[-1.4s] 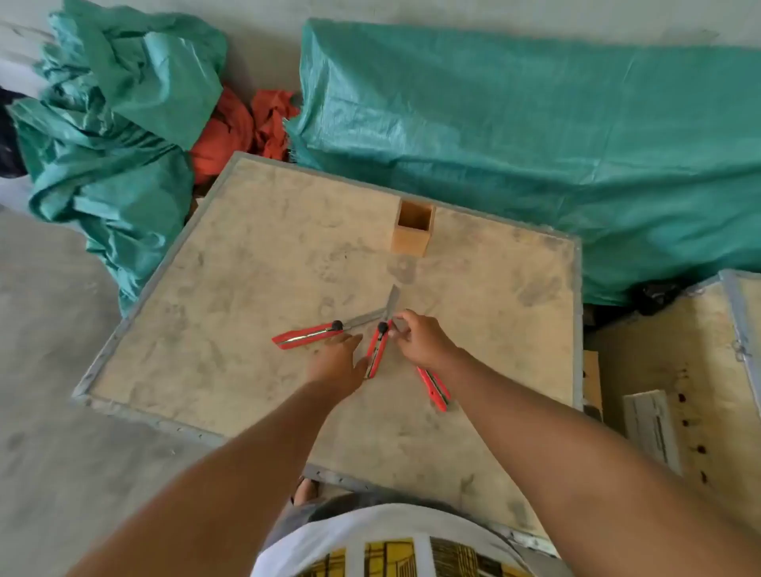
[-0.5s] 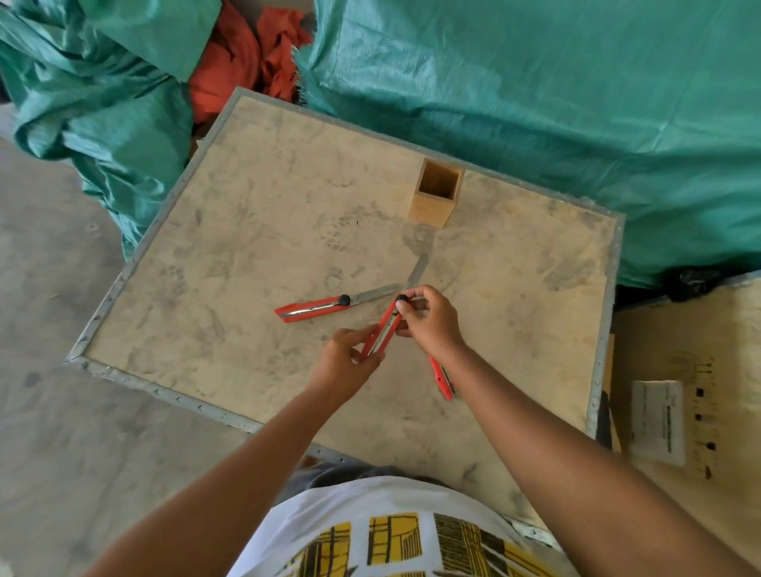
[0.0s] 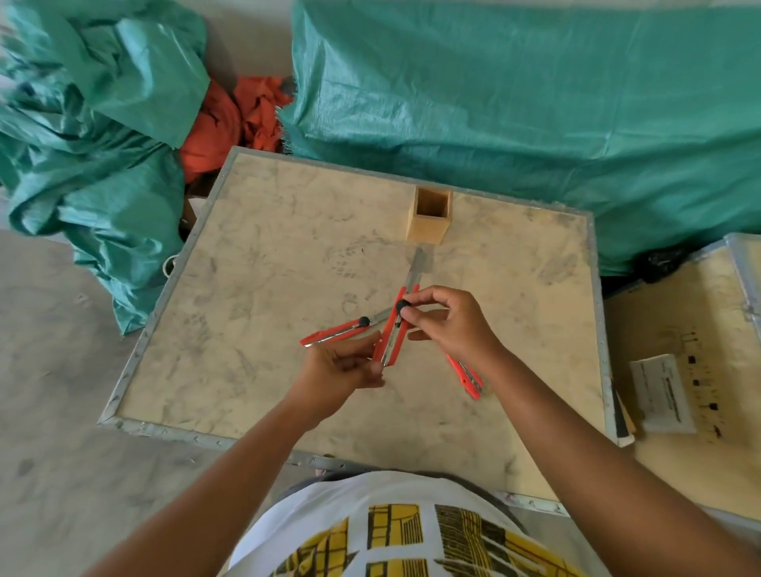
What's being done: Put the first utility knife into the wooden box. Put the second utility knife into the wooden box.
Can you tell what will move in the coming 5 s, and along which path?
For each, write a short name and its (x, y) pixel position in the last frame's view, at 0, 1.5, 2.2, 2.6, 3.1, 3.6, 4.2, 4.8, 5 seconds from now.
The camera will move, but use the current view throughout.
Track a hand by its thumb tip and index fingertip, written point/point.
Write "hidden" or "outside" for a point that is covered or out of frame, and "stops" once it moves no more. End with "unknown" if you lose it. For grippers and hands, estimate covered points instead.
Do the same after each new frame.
red utility knife: (398, 319) (443, 264) (457, 170) (444, 191) stops
red utility knife: (342, 331) (342, 331) (342, 331) (342, 331) (342, 331) (348, 327) (348, 332) (391, 320) (413, 315)
left hand: (377, 373)/(380, 339) (423, 324)/(426, 284) (439, 202)/(427, 173) (429, 220)/(419, 198) (400, 235)/(388, 218) (331, 334)/(330, 315) (324, 359)/(328, 332) (362, 372)/(367, 332) (393, 369)/(395, 330)
right hand: (406, 312)/(405, 304) (440, 283)/(448, 275) (464, 169)/(464, 156) (451, 192)/(451, 181) (434, 234)/(436, 221) (363, 328)/(369, 315) (363, 319)/(368, 316) (404, 301)/(401, 285) (422, 321)/(412, 306)

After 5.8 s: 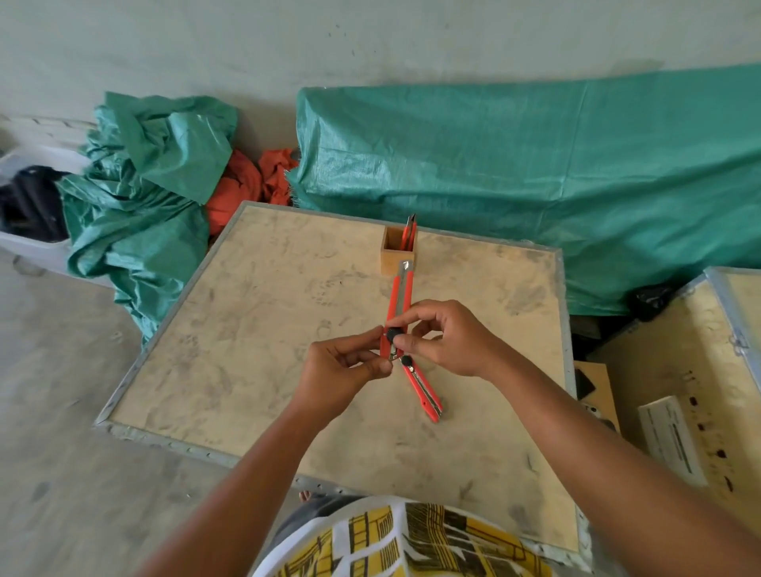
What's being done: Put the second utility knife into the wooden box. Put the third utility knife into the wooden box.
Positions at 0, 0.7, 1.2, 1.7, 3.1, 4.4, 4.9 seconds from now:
red utility knife: (398, 309) (385, 257) (409, 206) (396, 221) (395, 231) stops
red utility knife: (420, 384) (420, 384) (420, 384) (420, 384) (418, 382) (373, 322) (344, 296)
left hand: (389, 367)/(385, 330) (364, 304)/(366, 272) (388, 247)/(381, 223) (392, 250)/(392, 234) (425, 396)/(414, 375) (366, 345)/(366, 322) (323, 319)/(332, 298)
right hand: (396, 339)/(387, 324) (383, 266)/(383, 254) (411, 211)/(407, 199) (399, 232)/(392, 222) (413, 358)/(400, 346) (377, 337)/(372, 330) (332, 316)/(333, 307)

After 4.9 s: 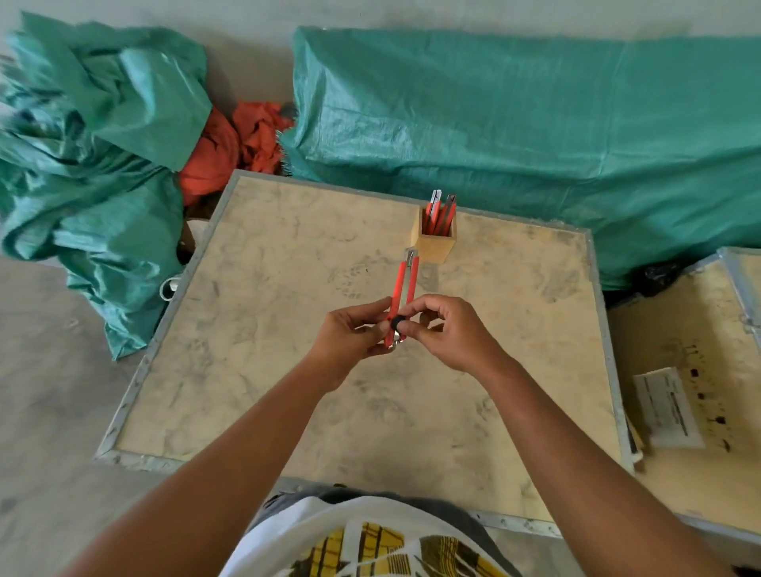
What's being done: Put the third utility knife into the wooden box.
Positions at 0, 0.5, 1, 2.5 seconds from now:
red utility knife: (403, 299) (409, 292) (447, 294) (451, 210)
left hand: (389, 329)/(395, 304) (393, 322)/(400, 299) (433, 326)/(437, 299) (435, 239)/(421, 219)
right hand: (400, 326)/(400, 315) (407, 322)/(403, 304) (448, 317)/(445, 296) (457, 228)/(453, 209)

